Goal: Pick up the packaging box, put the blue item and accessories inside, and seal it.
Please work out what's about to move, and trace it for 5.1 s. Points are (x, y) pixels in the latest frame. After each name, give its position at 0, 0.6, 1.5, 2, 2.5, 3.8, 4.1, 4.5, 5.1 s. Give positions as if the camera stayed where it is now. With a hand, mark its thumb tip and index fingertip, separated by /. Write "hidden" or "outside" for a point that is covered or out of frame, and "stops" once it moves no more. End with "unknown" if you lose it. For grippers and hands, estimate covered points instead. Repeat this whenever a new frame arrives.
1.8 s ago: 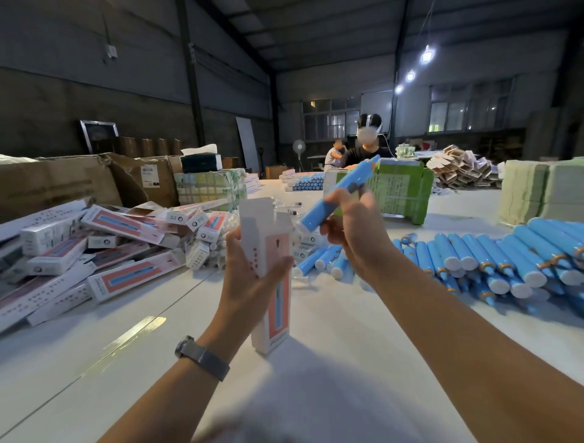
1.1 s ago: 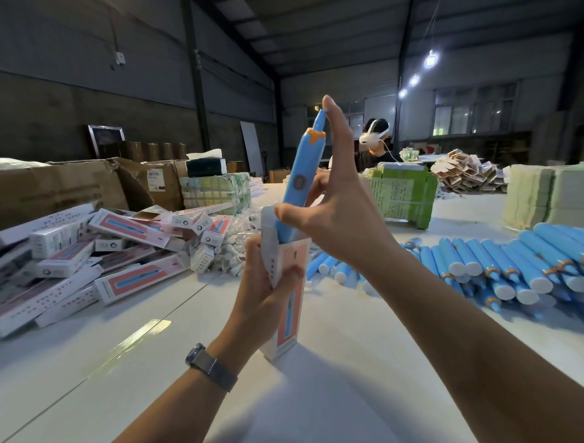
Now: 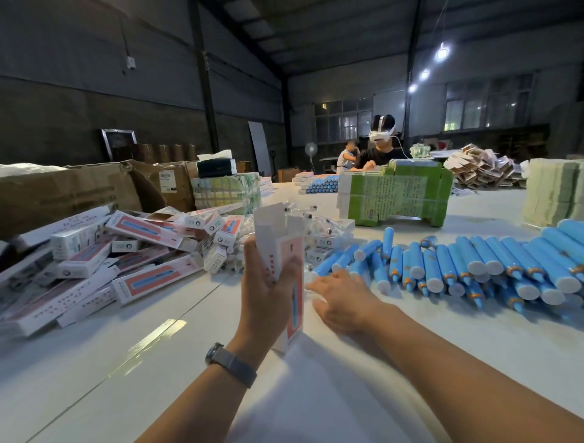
white and pink toothbrush box: (287, 285) (286, 283) (292, 285) (300, 286) (301, 288) (304, 289) stops
brush head in clear wrapper: (310, 281) (325, 228) (296, 225) hidden hidden hidden hidden hidden hidden
left hand: (293, 249)/(277, 236) (288, 253)/(272, 236) (298, 254)/(283, 237) (299, 254)/(280, 240) (290, 247)/(277, 218) (278, 243)/(286, 237) (280, 241)/(290, 239) (279, 240)/(287, 235) (280, 241)/(293, 234)
right hand: (315, 298)/(306, 287) (320, 240)/(321, 201) (292, 229)/(295, 234) (299, 230)/(294, 209) (300, 254)/(313, 225) (303, 250)/(302, 214) (305, 249)/(306, 232) (306, 249)/(310, 239) (308, 240)/(308, 238)

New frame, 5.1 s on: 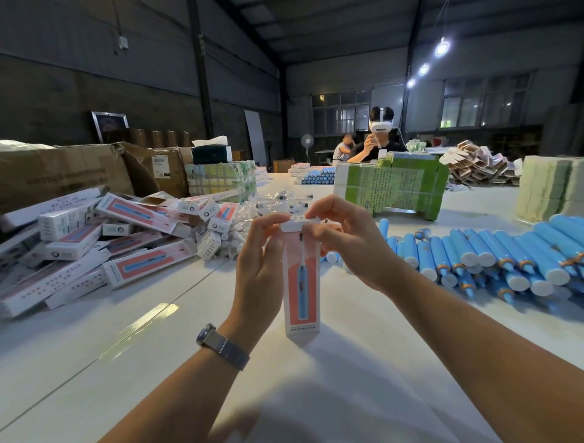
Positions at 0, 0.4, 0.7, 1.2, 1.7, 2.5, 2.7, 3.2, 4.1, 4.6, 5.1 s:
white and pink toothbrush box: (301, 277) (302, 277) (302, 277) (304, 278) (303, 278) (304, 281) (304, 281) (302, 281) (304, 277) (338, 281) hidden
left hand: (278, 224)/(292, 218) (286, 220)/(290, 221) (285, 224)/(290, 219) (290, 226)/(293, 212) (289, 228)/(286, 208) (288, 225)/(292, 210) (289, 227)/(293, 215) (286, 226)/(288, 219) (282, 233)/(294, 221) (299, 235)/(315, 210) unknown
right hand: (306, 225)/(307, 222) (304, 221)/(307, 225) (303, 220)/(295, 223) (304, 210)/(300, 220) (298, 208)/(301, 219) (308, 212)/(306, 219) (302, 213)/(306, 220) (304, 227)/(303, 217) (306, 219)/(303, 219) (327, 262)/(339, 204) unknown

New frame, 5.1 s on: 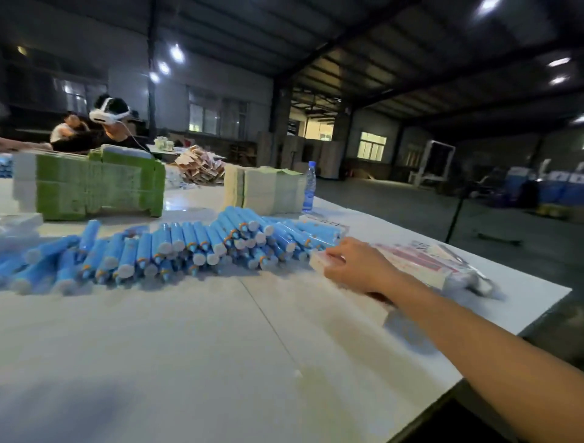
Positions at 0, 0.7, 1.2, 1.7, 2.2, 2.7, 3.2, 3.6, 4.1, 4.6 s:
blue electric toothbrush handle: hidden hidden hidden hidden hidden hidden (57, 263) (46, 279) (8, 216) outside

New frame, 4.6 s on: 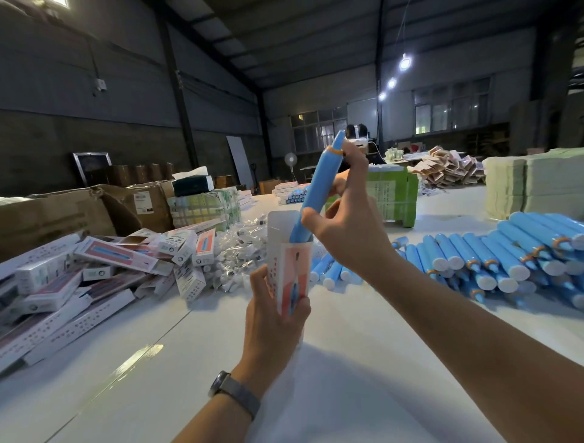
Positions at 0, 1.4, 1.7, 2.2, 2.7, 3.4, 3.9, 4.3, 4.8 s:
white and pink toothbrush box: (292, 279) (267, 273) (206, 267) (257, 285) (288, 285) (276, 286) (282, 299) (277, 303) (275, 303)
brush head in clear wrapper: hidden hidden (259, 293) (305, 211) (294, 210) hidden hidden hidden hidden
left hand: (306, 297)/(280, 272) (280, 285)/(259, 270) (232, 273)/(204, 269) (281, 276)/(257, 276) (305, 288)/(281, 278) (289, 282)/(270, 272) (281, 275)/(280, 254) (265, 266)/(261, 237) (263, 267)/(267, 245)
right hand: (302, 210)/(334, 147) (287, 244)/(280, 237) (268, 293)/(265, 284) (297, 217)/(306, 188) (286, 212)/(293, 193) (282, 247)/(276, 230) (283, 266)/(288, 227) (278, 271)/(288, 229) (278, 272)/(282, 237)

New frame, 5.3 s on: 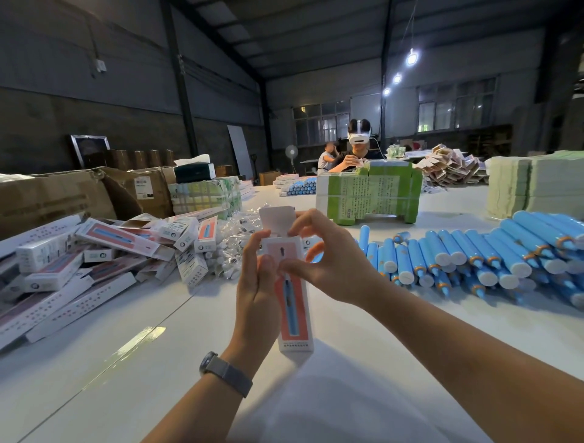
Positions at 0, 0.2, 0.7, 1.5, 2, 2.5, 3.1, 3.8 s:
white and pink toothbrush box: (289, 288) (290, 288) (293, 289) (295, 293) (295, 298) (292, 299) (286, 301) (285, 300)
left hand: (269, 254)/(272, 233) (271, 252)/(274, 233) (271, 255)/(271, 233) (272, 254)/(279, 234) (270, 246)/(278, 241) (277, 249)/(279, 228) (275, 251)/(281, 225) (270, 250)/(277, 241)
right hand: (278, 263)/(292, 232) (280, 263)/(293, 199) (281, 262)/(286, 234) (290, 238)/(294, 238) (285, 238)/(293, 241) (290, 235)/(284, 238) (289, 230)/(287, 235) (287, 244)/(281, 234)

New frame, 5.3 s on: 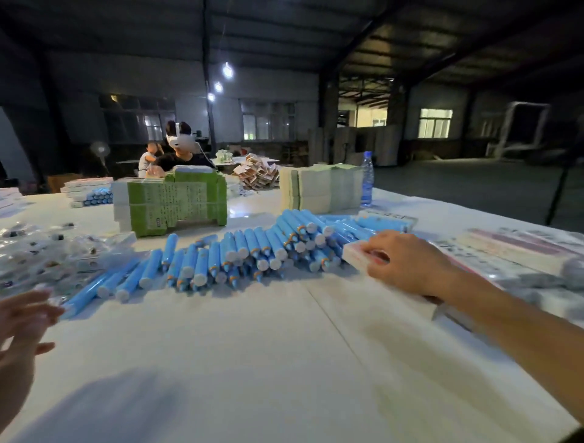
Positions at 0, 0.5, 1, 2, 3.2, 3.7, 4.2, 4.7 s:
white and pink toothbrush box: hidden hidden hidden outside (2, 293) (29, 312) (45, 312) (43, 318)
brush head in clear wrapper: hidden hidden (14, 311) outside hidden outside stops
blue electric toothbrush handle: hidden hidden hidden hidden hidden (179, 261) (156, 270) (80, 182)

